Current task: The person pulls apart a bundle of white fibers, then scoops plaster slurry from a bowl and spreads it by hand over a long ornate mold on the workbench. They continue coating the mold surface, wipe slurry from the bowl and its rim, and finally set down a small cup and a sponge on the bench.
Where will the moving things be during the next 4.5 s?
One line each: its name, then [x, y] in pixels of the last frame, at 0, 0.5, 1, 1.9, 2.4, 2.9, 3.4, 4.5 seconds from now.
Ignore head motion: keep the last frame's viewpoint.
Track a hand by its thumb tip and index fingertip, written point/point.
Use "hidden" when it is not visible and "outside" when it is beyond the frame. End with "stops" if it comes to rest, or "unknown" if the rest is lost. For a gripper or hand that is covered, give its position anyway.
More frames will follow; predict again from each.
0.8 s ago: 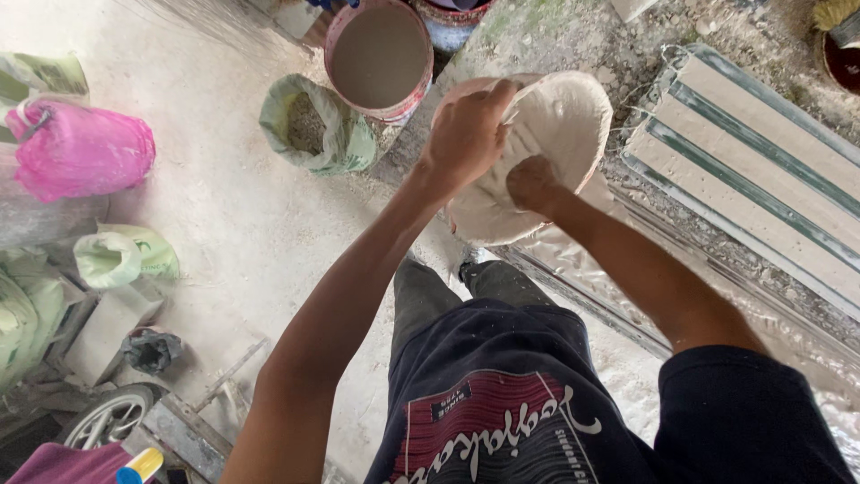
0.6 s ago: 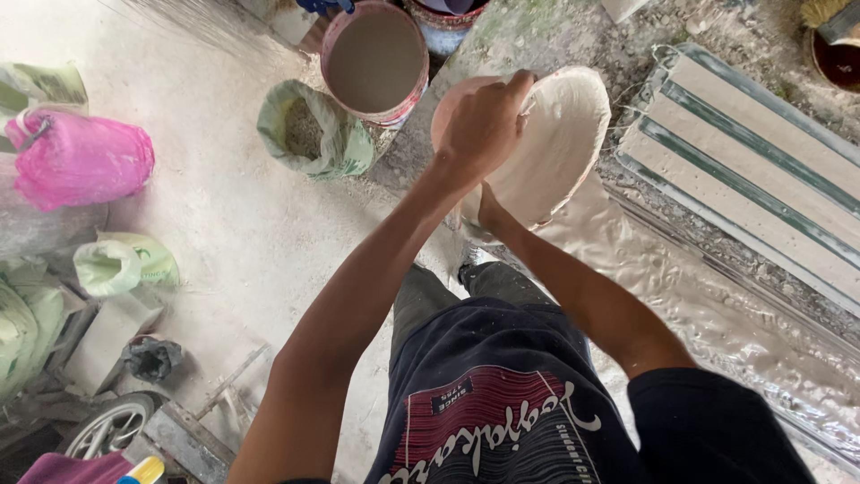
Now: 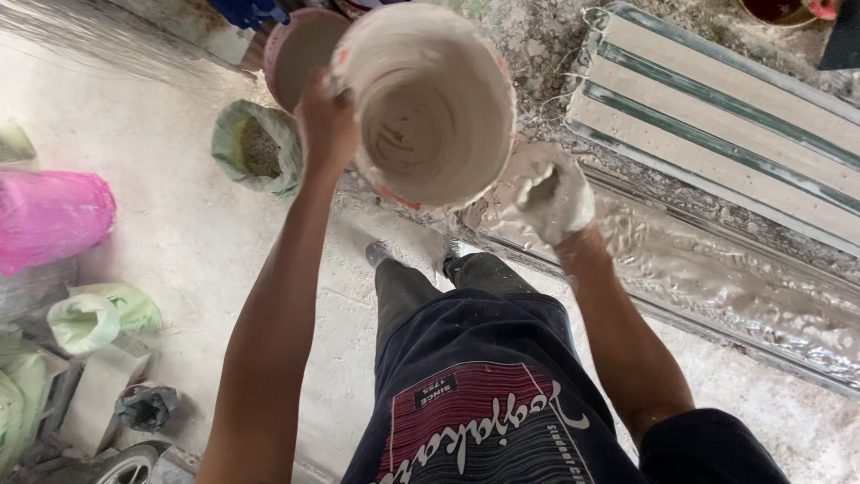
plaster-coated bucket: [423, 108] [402, 132] [399, 128] outside outside outside stops
left hand: [350, 82]/[337, 61] [334, 145]/[325, 126] [337, 147]/[326, 126] [340, 38]/[320, 26] outside outside [387, 184]/[349, 125] [395, 232]/[379, 205]
right hand: [539, 150]/[532, 161] [544, 153]/[527, 153] [541, 147]/[539, 150] [568, 143]/[563, 148] [574, 211]/[576, 223] [570, 184]/[563, 198] [543, 113]/[542, 118] outside

